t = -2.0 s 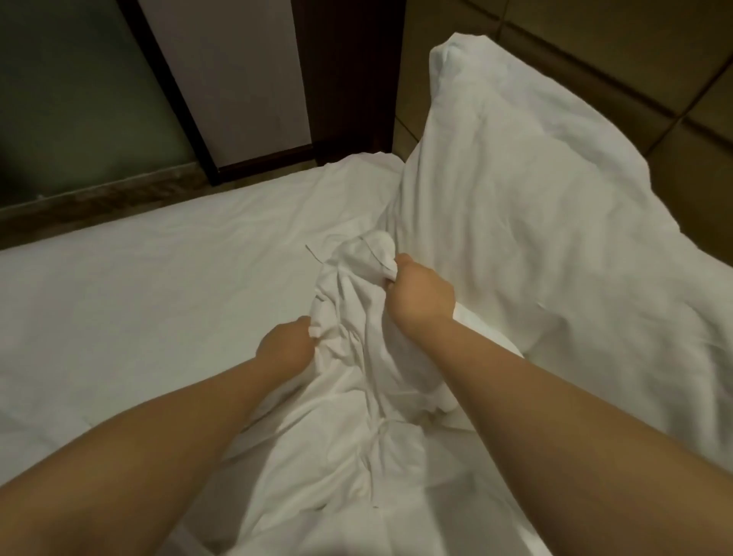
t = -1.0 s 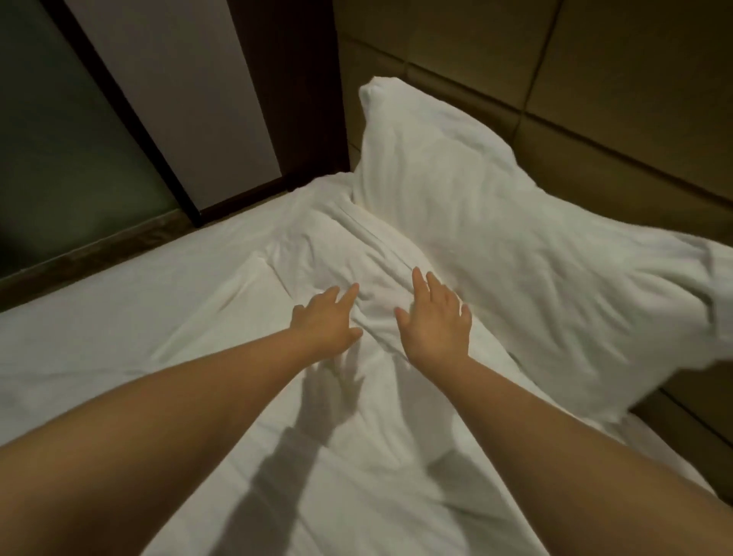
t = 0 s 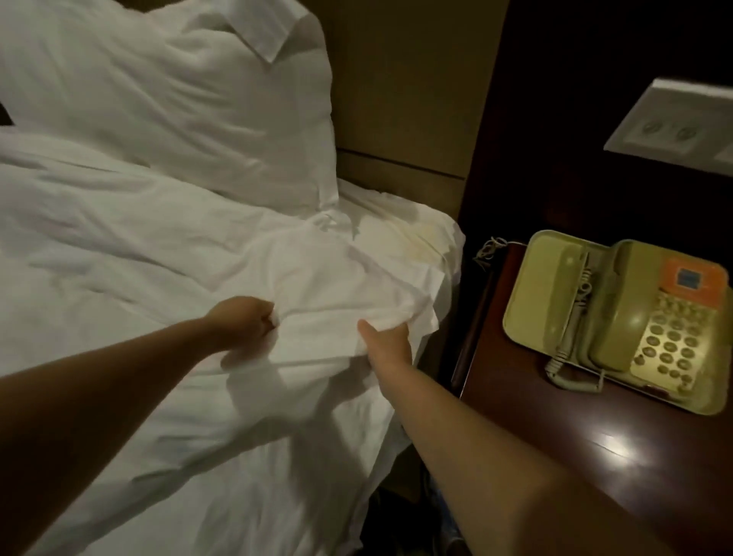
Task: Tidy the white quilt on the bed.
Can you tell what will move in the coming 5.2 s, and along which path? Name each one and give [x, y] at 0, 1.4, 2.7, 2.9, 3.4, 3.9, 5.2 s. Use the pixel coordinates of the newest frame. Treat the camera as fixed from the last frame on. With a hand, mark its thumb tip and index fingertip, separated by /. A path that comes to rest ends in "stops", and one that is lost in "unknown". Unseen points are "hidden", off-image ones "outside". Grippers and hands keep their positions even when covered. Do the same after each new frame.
white quilt: [149, 292] outside [0, 518] outside outside outside outside
left hand: [271, 314]/[265, 324] [48, 467]/[50, 421] outside unknown
right hand: [361, 320]/[396, 316] [68, 448]/[86, 387] outside unknown

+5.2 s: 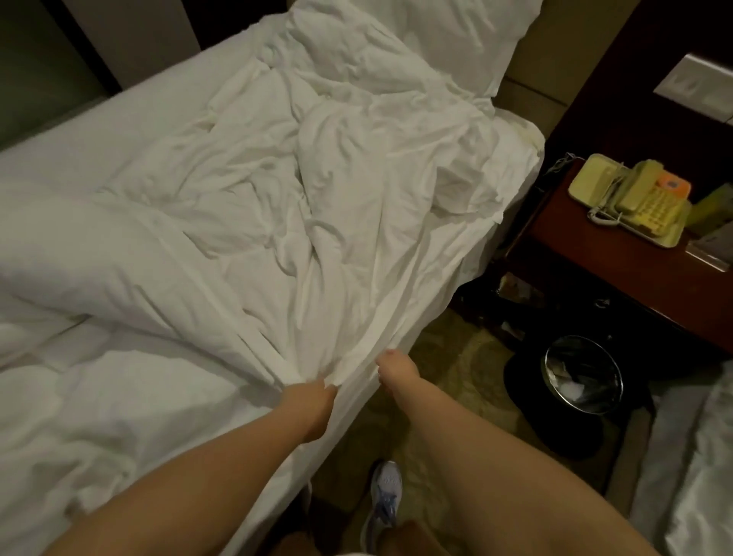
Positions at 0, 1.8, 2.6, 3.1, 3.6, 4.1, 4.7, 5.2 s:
white quilt: [200, 281] [382, 145] [342, 184] [168, 246] [168, 246] [168, 246] [145, 261] [161, 226]
left hand: [318, 406]/[327, 387] [478, 192]/[472, 201] [453, 224]/[445, 223] [289, 321]/[289, 309] [136, 442]/[143, 405] [6, 340]/[20, 310] [23, 273]/[23, 223] [40, 286]/[54, 269]
right hand: [379, 355]/[379, 356] [529, 133]/[543, 132] [492, 194]/[493, 174] [369, 313]/[379, 279] [274, 426]/[294, 375] [95, 316]/[106, 275] [88, 241]/[126, 219] [96, 286]/[101, 275]

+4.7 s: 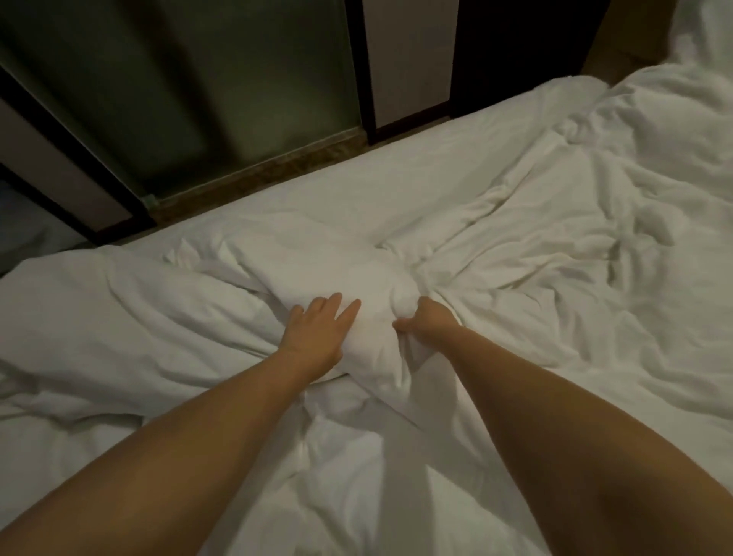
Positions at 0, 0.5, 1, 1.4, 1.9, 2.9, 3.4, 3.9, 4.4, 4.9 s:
white quilt: [366, 298] [411, 287] [332, 381] [319, 371] [324, 368] [311, 383] [306, 389] [335, 406] [315, 404] [319, 438]
left hand: [340, 342]/[355, 293] [398, 413]/[402, 387] outside outside outside outside outside outside outside outside
right hand: [392, 321]/[419, 300] [498, 488]/[470, 439] outside outside outside/[364, 546] outside outside outside outside outside

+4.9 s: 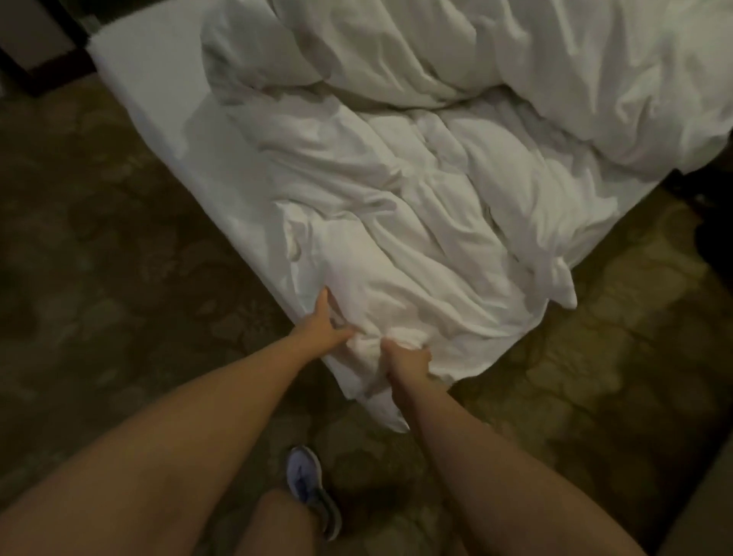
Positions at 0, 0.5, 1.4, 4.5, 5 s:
white quilt: [481, 103] [480, 63] outside [523, 8] [514, 3]
left hand: [358, 326]/[322, 282] [368, 341]/[361, 336] outside [527, 302]/[612, 299] [416, 259]/[479, 224]
right hand: [380, 336]/[413, 346] [430, 390]/[449, 370] outside [472, 324]/[476, 320] unknown

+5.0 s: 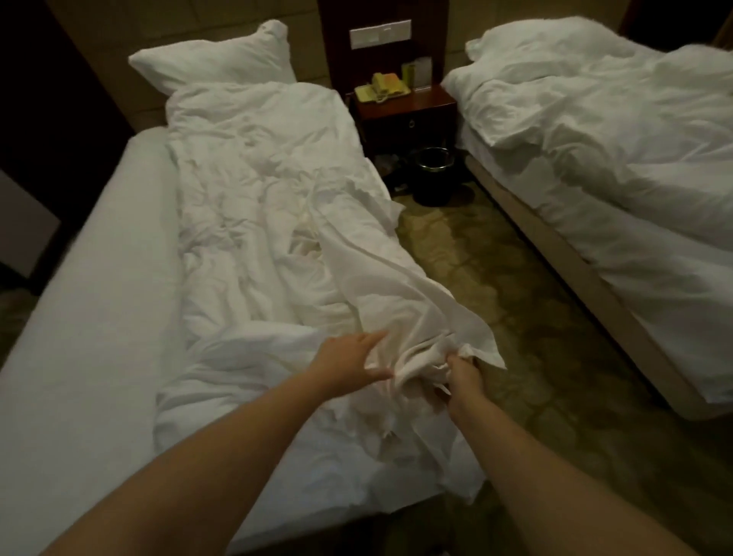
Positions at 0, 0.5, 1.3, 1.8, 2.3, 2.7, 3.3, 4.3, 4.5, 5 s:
white quilt: [298, 252] [247, 258] [151, 253] outside outside outside [172, 321] [164, 339] [199, 337] [222, 320]
left hand: [392, 368]/[387, 324] [203, 399]/[201, 332] [69, 336]/[81, 343] outside outside [8, 497]/outside [210, 506]/[231, 487] [368, 448]/[398, 411] [496, 533]/[492, 395] [442, 420]/[448, 424]

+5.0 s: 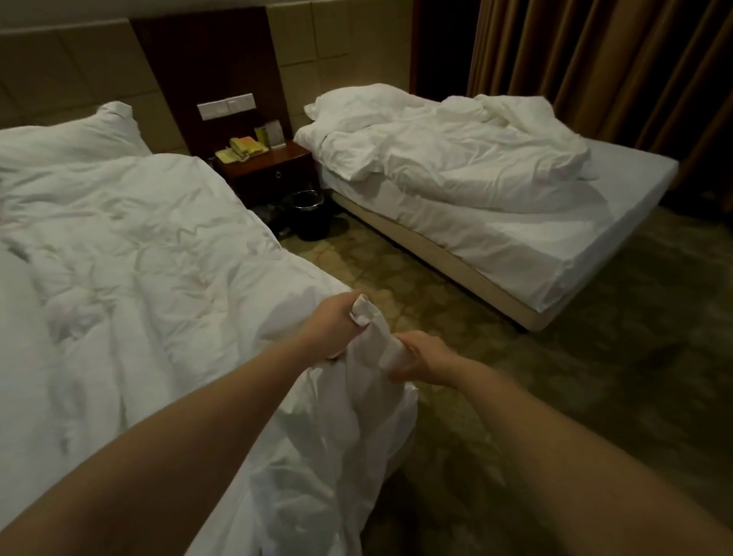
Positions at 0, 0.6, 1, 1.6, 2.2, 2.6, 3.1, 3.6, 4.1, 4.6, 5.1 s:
white quilt: [183, 310] [175, 307] [157, 333] [185, 346] [183, 365] [147, 380] [106, 351] [134, 378] [145, 371] [159, 363] [177, 363]
left hand: [364, 320]/[368, 320] [359, 314]/[357, 313] [308, 301]/[313, 290] [429, 370]/[425, 329] [399, 376]/[399, 356] [313, 403]/[233, 380] [197, 378]/[200, 360] [384, 420]/[354, 386] [346, 403]/[348, 384] [393, 352]/[384, 344] [416, 370]/[415, 378]
right hand: [384, 373]/[384, 349] [393, 330]/[387, 357] [416, 341]/[404, 341] [430, 381]/[410, 388] [402, 372]/[391, 397] [380, 304]/[370, 305] [397, 225]/[387, 225] [395, 311]/[392, 314] [393, 309]/[393, 312] [401, 306]/[396, 309] [434, 322]/[442, 331]

